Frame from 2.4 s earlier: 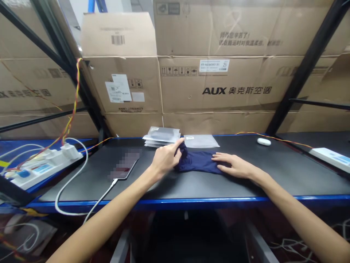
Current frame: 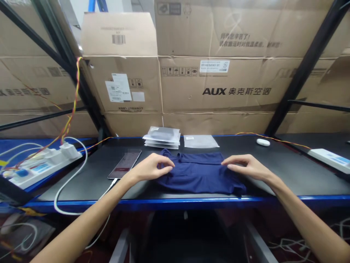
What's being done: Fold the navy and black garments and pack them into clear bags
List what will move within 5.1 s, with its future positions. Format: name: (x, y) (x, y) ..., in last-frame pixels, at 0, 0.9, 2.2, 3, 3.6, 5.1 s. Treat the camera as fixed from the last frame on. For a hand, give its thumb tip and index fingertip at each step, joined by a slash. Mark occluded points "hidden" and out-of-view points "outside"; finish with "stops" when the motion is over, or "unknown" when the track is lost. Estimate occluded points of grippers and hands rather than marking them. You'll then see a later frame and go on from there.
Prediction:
clear plastic bag: (164, 132) (164, 132) (164, 132) (167, 132) (192, 155) (192, 152)
left hand: (171, 169)/(175, 169) (180, 149)/(183, 146) (187, 172)/(190, 158) (162, 139)/(168, 132) (186, 163)/(194, 156) (172, 161)/(171, 164)
right hand: (228, 167)/(223, 166) (215, 144)/(213, 145) (202, 170)/(196, 156) unknown

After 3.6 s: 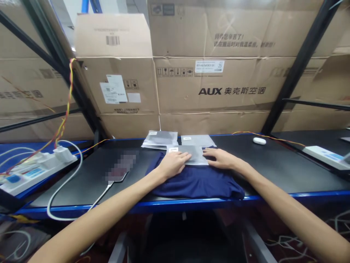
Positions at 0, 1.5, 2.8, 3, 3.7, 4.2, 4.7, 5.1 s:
black garment: hidden hidden hidden hidden (187, 160) (188, 162) (187, 171) (187, 171)
clear plastic bag: (189, 155) (188, 153) (186, 152) (186, 152) (188, 152) (187, 150) (185, 151) (198, 143)
left hand: (183, 164)/(192, 156) (169, 162)/(169, 165) (165, 158)/(173, 157) (174, 164)/(179, 160) (188, 161)/(191, 153) (181, 165)/(189, 163) (172, 175)/(185, 174) (171, 175)/(185, 174)
right hand: (205, 162)/(199, 156) (174, 165)/(178, 166) (207, 159)/(207, 162) (205, 160)/(206, 163) (203, 165)/(203, 166) (207, 160)/(207, 163) (205, 159)/(196, 156) (216, 147)/(208, 145)

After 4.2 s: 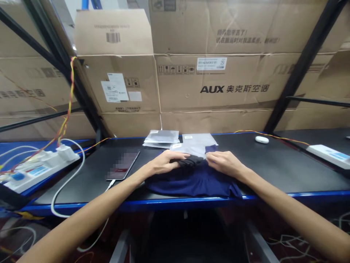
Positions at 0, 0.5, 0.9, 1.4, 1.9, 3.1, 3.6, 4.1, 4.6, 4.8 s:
black garment: (189, 161) (188, 170) (189, 170) (189, 169) (190, 155) (195, 155) (212, 156) (209, 157) (201, 156) (195, 158)
clear plastic bag: (189, 149) (187, 150) (199, 141) (197, 139) stops
left hand: (182, 164)/(190, 162) (173, 174)/(187, 173) (172, 174)/(186, 173) (173, 172)/(186, 171) (181, 159)/(188, 153) (185, 160)/(192, 155) (208, 162)/(207, 155) (208, 164)/(207, 161) (189, 150)/(194, 143) (176, 159)/(179, 155)
right hand: (209, 159)/(208, 161) (206, 158)/(198, 155) (217, 146)/(209, 144) (213, 144)/(209, 142) (211, 168)/(204, 159) (214, 164)/(207, 157) (220, 155)/(212, 152) (216, 159)/(210, 154) (217, 163)/(211, 156) (218, 163)/(211, 156)

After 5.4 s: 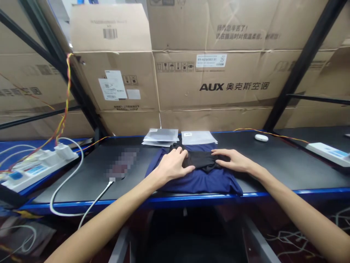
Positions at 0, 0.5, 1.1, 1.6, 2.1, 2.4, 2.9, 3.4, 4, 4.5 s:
black garment: (197, 159) (189, 158) (188, 160) (189, 161) (188, 167) (190, 168) (190, 165) (191, 167) (189, 169) (186, 168)
left hand: (192, 165)/(186, 159) (164, 148)/(165, 142) (164, 151)/(167, 150) (164, 157)/(164, 156) (168, 173)/(165, 176) (171, 158)/(178, 155) (176, 144)/(179, 144) (181, 143)/(183, 145) (185, 169)/(189, 155) (181, 169)/(185, 155)
right hand: (217, 162)/(211, 155) (217, 162)/(211, 156) (217, 162)/(212, 156) (223, 160)/(220, 158) (227, 178)/(218, 177) (219, 160)/(212, 154) (218, 144)/(216, 146) (217, 147)/(216, 147) (199, 160)/(194, 153) (196, 168)/(189, 155)

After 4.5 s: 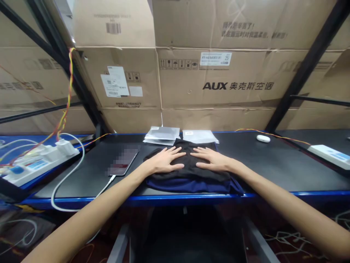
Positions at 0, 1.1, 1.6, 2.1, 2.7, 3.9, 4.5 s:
clear plastic bag: (164, 133) (166, 131) (188, 148) (190, 150) (190, 150) (189, 148) (186, 149)
left hand: (183, 167)/(186, 154) (162, 133)/(168, 126) (184, 156)/(193, 148) (166, 162)/(187, 153) (165, 158)/(177, 151) (170, 158)/(173, 158) (162, 151)/(170, 150)
right hand: (197, 166)/(190, 154) (199, 164)/(192, 154) (207, 155)/(202, 151) (207, 156)/(201, 152) (209, 155)/(203, 152) (174, 160)/(173, 161) (205, 159)/(203, 160)

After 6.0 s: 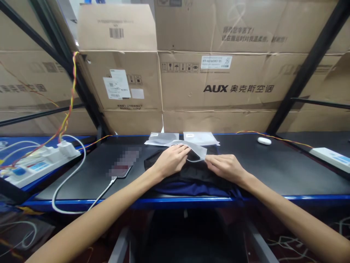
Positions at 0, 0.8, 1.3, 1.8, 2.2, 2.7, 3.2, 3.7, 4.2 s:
black garment: (192, 156) (194, 162) (192, 171) (193, 173) (193, 173) (195, 157) (198, 160) (197, 161) (211, 156)
clear plastic bag: (193, 149) (191, 149) (189, 150) (194, 142) (200, 137) stops
left hand: (187, 157)/(193, 150) (180, 163)/(196, 162) (170, 177)/(196, 170) (168, 177)/(193, 172) (172, 176)/(194, 165) (180, 160)/(191, 151) (185, 169)/(198, 154) (182, 158)/(194, 156) (205, 159)/(205, 152)
right hand: (208, 162)/(205, 163) (212, 160)/(211, 163) (210, 160)/(203, 155) (214, 143)/(207, 143) (218, 143)/(212, 141) (217, 147)/(211, 141) (216, 165)/(209, 157) (218, 168)/(210, 158) (219, 163)/(211, 155)

